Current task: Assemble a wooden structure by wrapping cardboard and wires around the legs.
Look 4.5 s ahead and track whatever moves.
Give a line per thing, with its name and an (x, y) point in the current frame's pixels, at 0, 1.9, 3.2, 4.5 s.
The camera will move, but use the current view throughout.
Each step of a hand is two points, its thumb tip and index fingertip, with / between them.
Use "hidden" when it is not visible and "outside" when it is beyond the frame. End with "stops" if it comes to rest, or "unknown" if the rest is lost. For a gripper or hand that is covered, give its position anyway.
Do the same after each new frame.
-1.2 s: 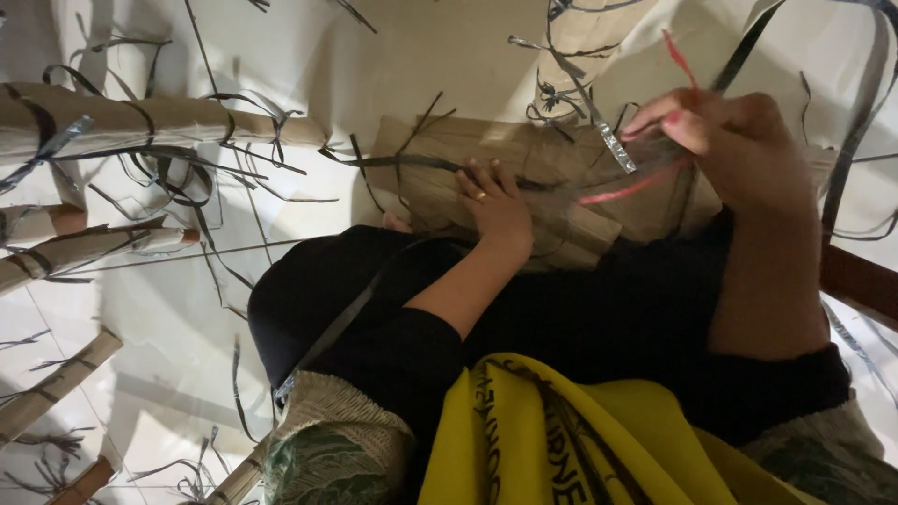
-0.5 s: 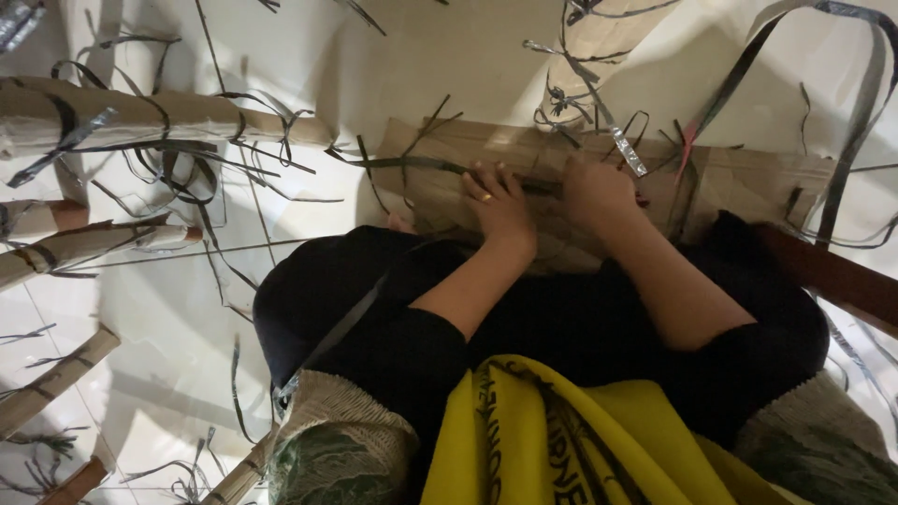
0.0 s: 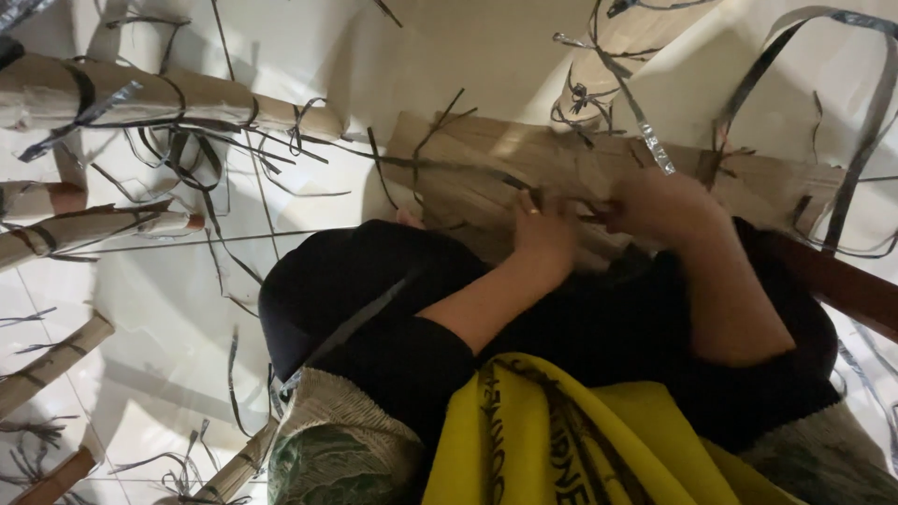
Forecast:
bunch of black and red plastic ties: (603, 213) (673, 311) (583, 213) (438, 193)
small corrugated cardboard piece: (589, 250) (575, 268) (541, 274) (496, 317)
left hand: (570, 252)/(568, 208) (592, 265)/(590, 233) (532, 250)/(517, 226) (492, 350)/(489, 348)
right hand: (602, 219)/(625, 213) (698, 278)/(697, 298) (546, 193)/(568, 170) (402, 201)/(422, 192)

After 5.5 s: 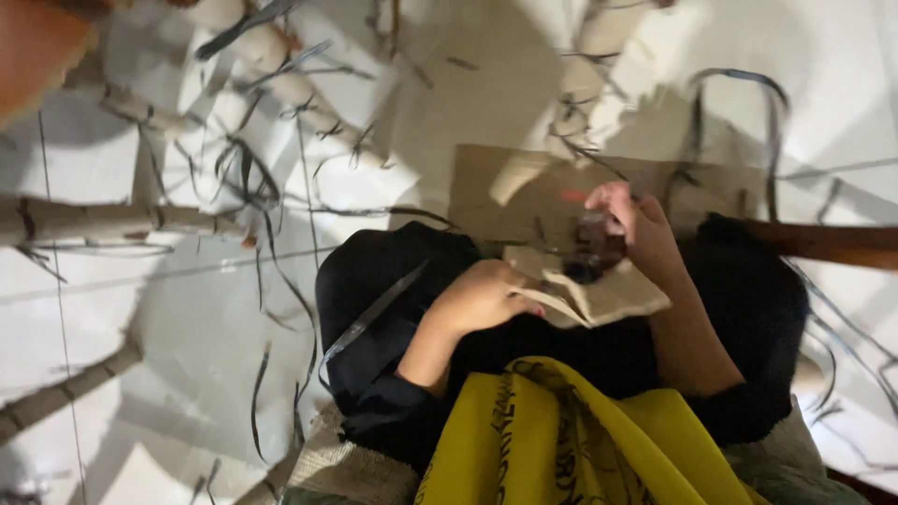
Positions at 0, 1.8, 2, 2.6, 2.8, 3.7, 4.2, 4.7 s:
bunch of black and red plastic ties: (592, 241) outside (824, 468) hidden hidden outside outside outside
small corrugated cardboard piece: (589, 292) (893, 437) (723, 432) outside outside outside outside outside
left hand: (548, 309)/(543, 297) (551, 351)/(577, 311) (528, 292)/(550, 279) (537, 194)/(543, 173) (555, 274)/(571, 257) (638, 324)/(633, 303) (675, 350)/(705, 370) (661, 6)/(661, 4)
right hand: (602, 190)/(586, 207) (803, 430)/(807, 416) (754, 471)/(758, 464) outside outside outside outside outside

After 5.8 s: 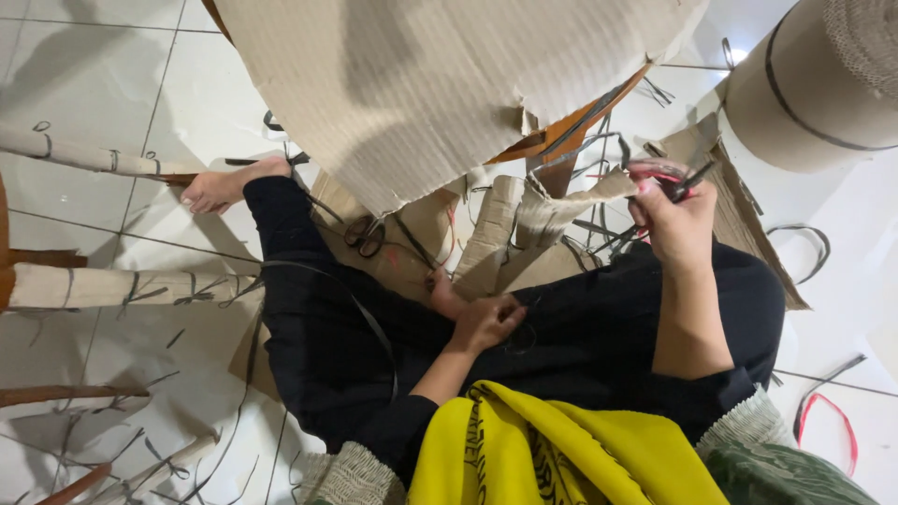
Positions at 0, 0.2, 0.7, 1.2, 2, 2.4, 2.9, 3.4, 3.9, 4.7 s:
bunch of black and red plastic ties: (659, 196) (647, 216) (664, 231) (623, 224) (631, 241) (585, 239) stops
small corrugated cardboard piece: (564, 208) (568, 212) (559, 174) (559, 174) (559, 174) (551, 175) (549, 161) (551, 175) (545, 173) (553, 166)
black plastic tie: hidden hidden (767, 198) (640, 164) (539, 199) (734, 213) (583, 151) hidden hidden (506, 205)
left hand: (525, 311)/(516, 308) (541, 288)/(507, 251) (576, 224)/(585, 194) (638, 235)/(631, 201) (570, 213)/(568, 198) (549, 195)/(509, 164) (556, 181)/(535, 166) (534, 161)/(550, 161) (527, 148)/(531, 164) (534, 201)/(541, 196)
right hand: (631, 182)/(635, 169) (594, 211)/(624, 178) (660, 205)/(636, 216) (592, 223)/(605, 250) (618, 223)/(606, 220) (690, 188)/(686, 191) (590, 152)/(591, 136) (523, 169)/(552, 135) (525, 165)/(544, 150) (536, 151)/(556, 138)

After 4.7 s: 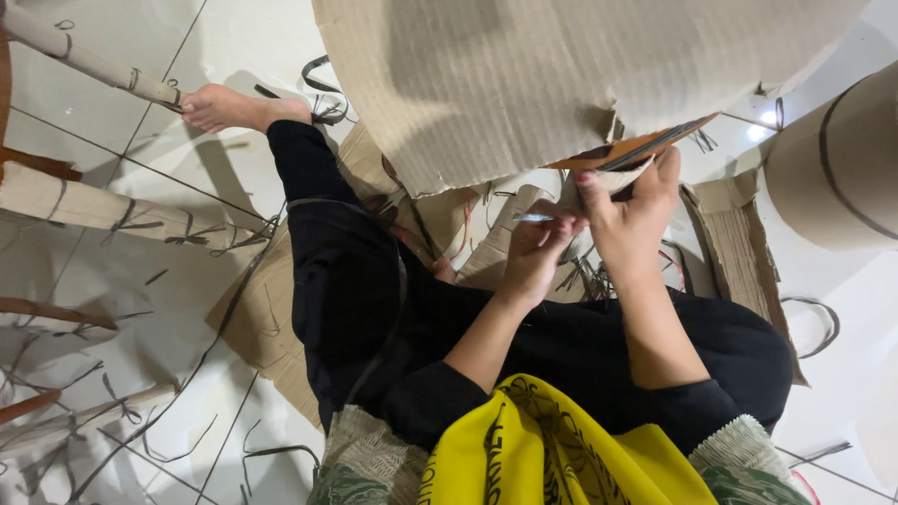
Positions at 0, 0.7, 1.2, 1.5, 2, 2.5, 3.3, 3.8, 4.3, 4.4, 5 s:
small corrugated cardboard piece: (603, 189) (600, 183) (599, 181) (601, 182) (608, 180) (608, 180) hidden hidden (579, 215) (580, 214) hidden
black plastic tie: (540, 219) (636, 206) (627, 213) (617, 213) (612, 203) (609, 201) (593, 207) (580, 210) (596, 199) (597, 198) (589, 202)
left hand: (570, 220)/(577, 217) (615, 206)/(635, 192) (617, 210)/(634, 198) (615, 208)/(632, 195) (611, 197)/(607, 194) (593, 201)/(591, 187) (577, 217)/(573, 207) (569, 214)/(578, 201) (555, 195)/(544, 167) (553, 195)/(537, 167) (576, 200)/(575, 205)
right hand: (587, 169)/(609, 161) (617, 226)/(624, 223) (625, 216)/(657, 196) (631, 211)/(639, 214) (644, 206)/(606, 207) (627, 203)/(617, 214) (599, 217)/(612, 209) (555, 229)/(555, 240) (592, 211)/(602, 224) (588, 210)/(597, 222) (583, 206)/(588, 218)

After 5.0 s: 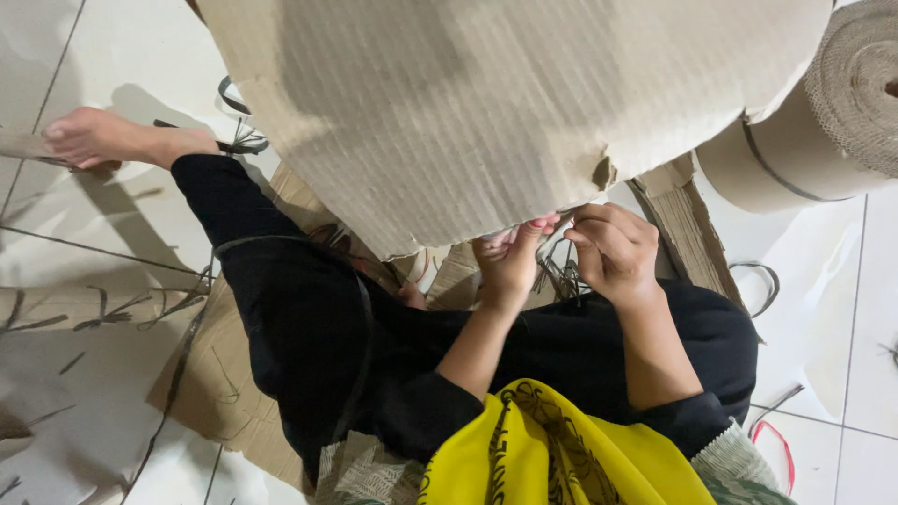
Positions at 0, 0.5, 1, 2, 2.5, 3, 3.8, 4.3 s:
black plastic tie: (564, 216) (562, 230) (569, 218) (568, 215) (563, 223) (573, 221) (560, 237) (550, 251)
left hand: (548, 214)/(548, 218) (548, 221)/(561, 207) (563, 228)/(556, 228) (551, 233)/(546, 223) (575, 208)/(527, 222) (543, 212)/(527, 218) (542, 229)/(523, 218) (551, 230)/(525, 237)
right hand: (562, 224)/(568, 234) (558, 255)/(560, 259) (569, 219)/(571, 228) (568, 216)/(564, 225) (563, 228)/(568, 222) (596, 215)/(599, 219) (573, 242)/(578, 250) (552, 259)/(555, 262)

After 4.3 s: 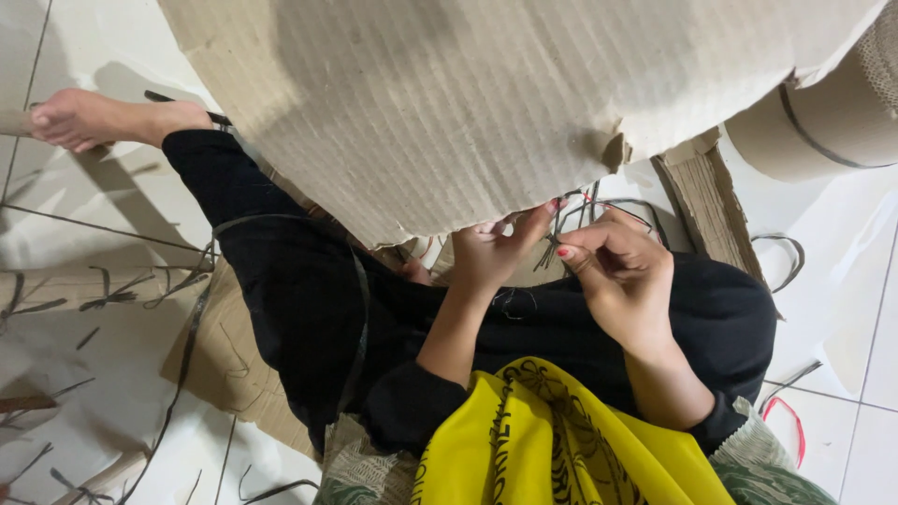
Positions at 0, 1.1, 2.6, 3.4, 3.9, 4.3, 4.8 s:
small corrugated cardboard piece: hidden (552, 204) (566, 196) (566, 204) (574, 205) stops
black plastic tie: (556, 231) (560, 193) stops
black plastic tie: hidden hidden (606, 196) (624, 174) (604, 171) (518, 182) (570, 231)
left hand: (557, 209)/(530, 215) (562, 210)/(545, 173) (547, 227)/(520, 196) (549, 225)/(525, 193) (522, 193)/(501, 176) (520, 198)/(513, 191) (561, 234)/(561, 232)
right hand: (557, 242)/(560, 245) (616, 232)/(620, 234) (608, 203)/(610, 203) (641, 193)/(638, 173) (600, 175)/(589, 173) (597, 177)/(596, 180) (583, 233)/(581, 226)

